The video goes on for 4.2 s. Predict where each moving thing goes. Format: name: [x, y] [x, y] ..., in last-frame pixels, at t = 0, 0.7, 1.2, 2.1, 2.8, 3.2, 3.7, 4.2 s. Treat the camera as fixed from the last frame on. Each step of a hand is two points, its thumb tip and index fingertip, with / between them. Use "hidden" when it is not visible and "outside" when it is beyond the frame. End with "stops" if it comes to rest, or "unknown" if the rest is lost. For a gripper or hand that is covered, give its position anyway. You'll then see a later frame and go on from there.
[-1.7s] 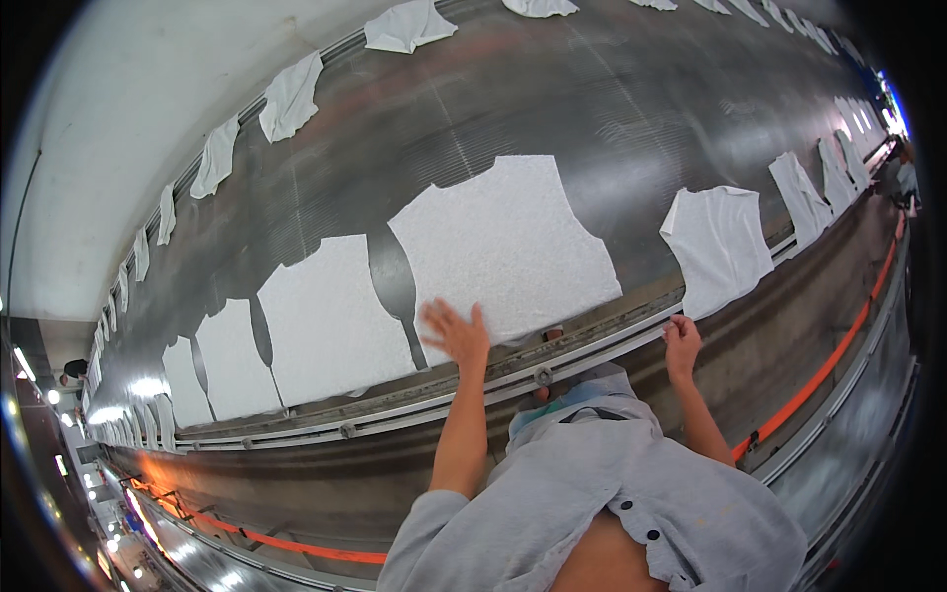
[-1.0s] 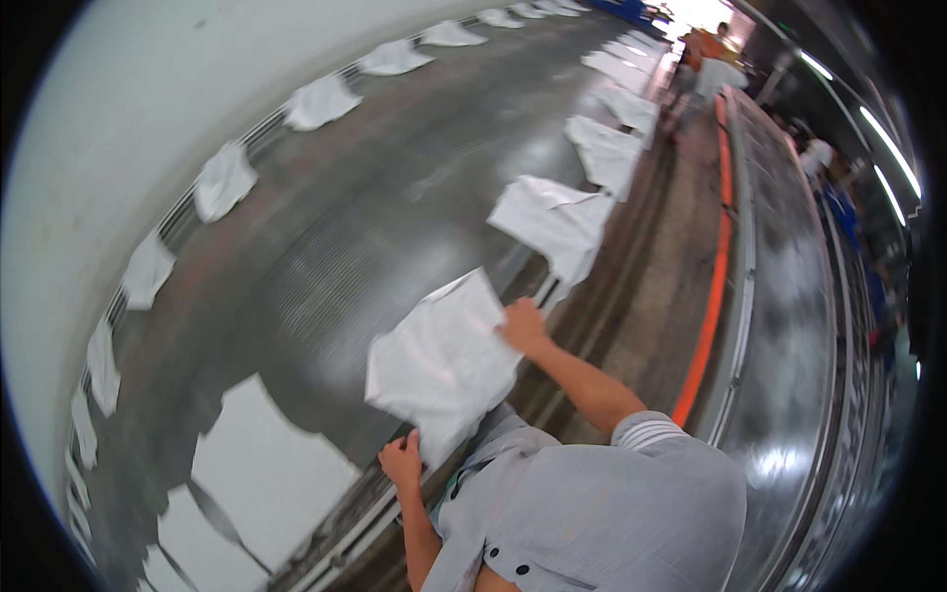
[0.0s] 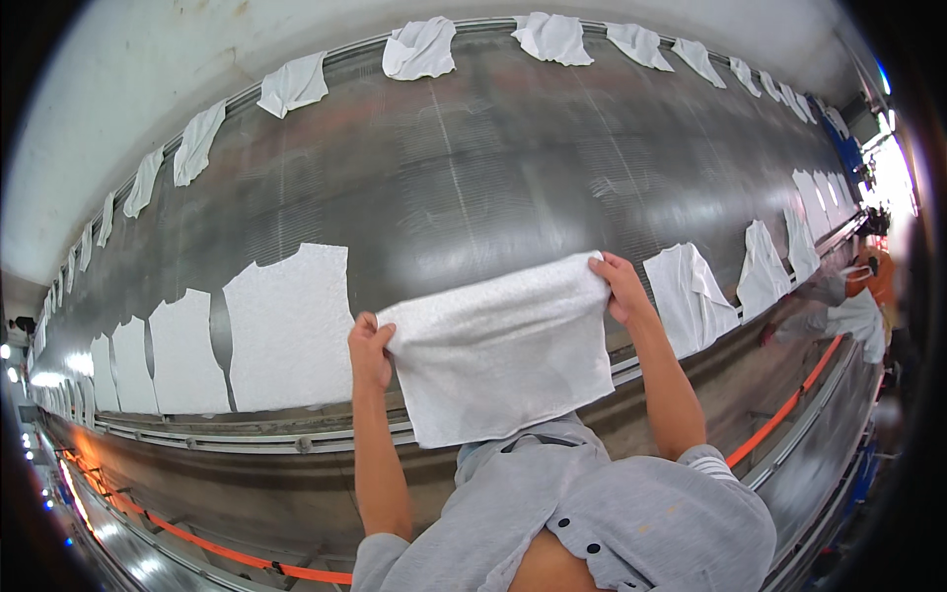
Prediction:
white shirt fabric panel: [500, 343] [478, 275] [478, 281] [476, 290] [474, 294] [475, 295] [476, 286] [472, 281]
left hand: [394, 326]/[385, 322] [398, 300]/[387, 276] [399, 311]/[389, 287] [401, 320]/[392, 298] [399, 312]/[386, 294] [398, 305]/[378, 305] [374, 293]/[370, 291] [378, 283]/[376, 287]
right hand: [592, 262]/[584, 262] [552, 237]/[552, 243] [556, 254]/[557, 261] [557, 266]/[558, 272] [544, 260]/[550, 257] [541, 265]/[545, 269] [560, 248]/[554, 241] [549, 243]/[549, 246]

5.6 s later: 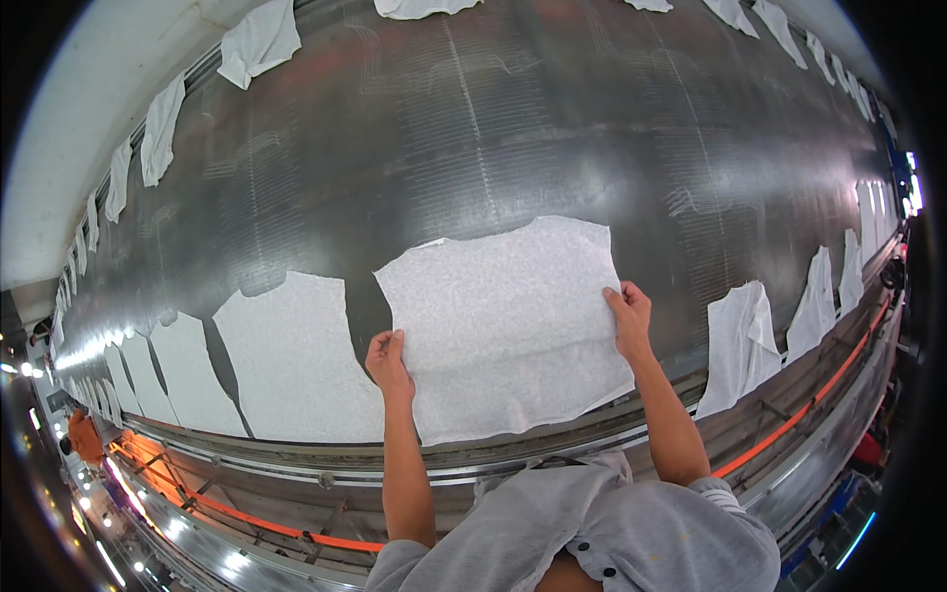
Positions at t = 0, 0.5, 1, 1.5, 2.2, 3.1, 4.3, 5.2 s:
white shirt fabric panel: [507, 329] [518, 327] [519, 326] [519, 324] [512, 329] [512, 329] [536, 387] [515, 348]
left hand: [399, 333]/[395, 335] [443, 294]/[438, 288] [532, 227]/[529, 217] [524, 214]/[520, 214] [468, 313]/[458, 297] [438, 275]/[405, 253] [361, 441]/[351, 418] [410, 448]/[399, 428]
right hand: [605, 290]/[605, 292] [602, 278]/[605, 281] [604, 236]/[606, 239] [601, 233]/[605, 235] [522, 287]/[530, 249] [623, 287]/[629, 272] [663, 389]/[660, 378] [619, 394]/[618, 386]

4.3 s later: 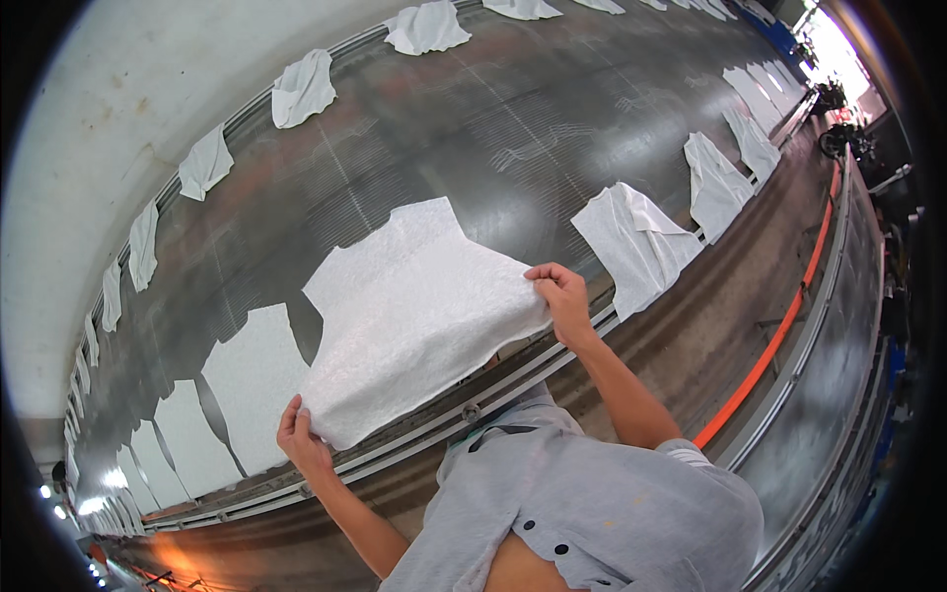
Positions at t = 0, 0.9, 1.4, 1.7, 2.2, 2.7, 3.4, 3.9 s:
white shirt fabric panel: [417, 318] [429, 327] [421, 319] [416, 311] [416, 311] [408, 301] [411, 310] [411, 310]
left hand: [308, 413]/[298, 395] [375, 449]/[362, 433] [424, 414]/[413, 407] [410, 406]/[407, 409] [348, 387]/[344, 394] [407, 342]/[377, 321] [433, 273]/[404, 239] [527, 362]/[527, 328]
right hand: [535, 285]/[527, 278] [542, 337]/[538, 330] [503, 364]/[509, 357] [517, 332]/[524, 333] [515, 282]/[518, 279] [519, 331]/[519, 323] [543, 341]/[545, 332] [539, 335]/[542, 327]

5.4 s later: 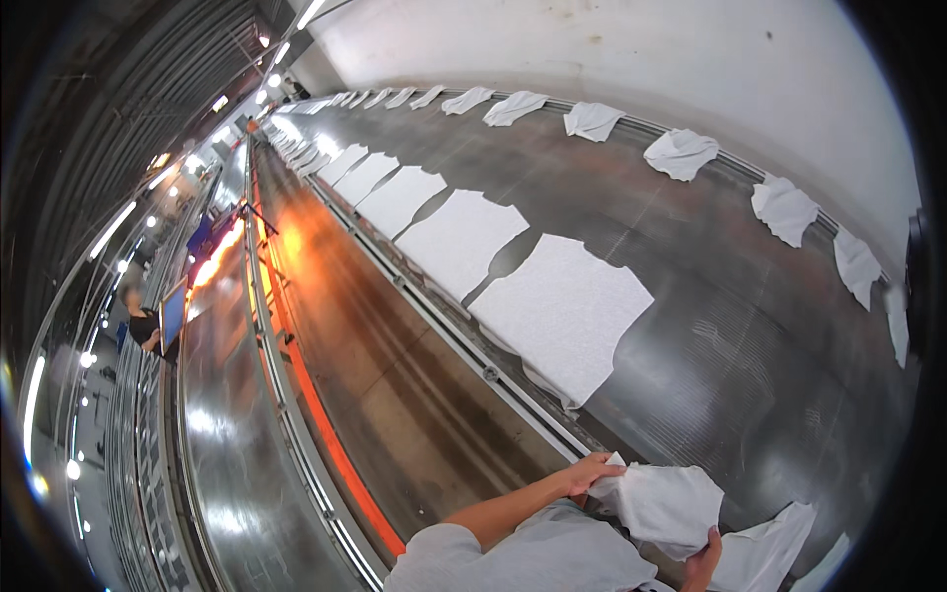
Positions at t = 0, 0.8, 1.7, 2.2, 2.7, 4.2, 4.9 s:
white shirt fabric panel: [666, 503] [711, 411] [706, 390] [703, 393] [697, 397] [705, 400] [703, 390]
left hand: [622, 469]/[627, 470] [663, 345]/[663, 342] [658, 333]/[654, 337] [654, 339]/[650, 343] [650, 345]/[645, 346] [748, 349]/[745, 348] [695, 384]/[696, 366]
right hand: [714, 527]/[712, 515] [777, 429]/[774, 424] [767, 410]/[766, 413] [761, 417]/[760, 420] [753, 422]/[751, 425] [771, 389]/[770, 394] [734, 371]/[743, 361]

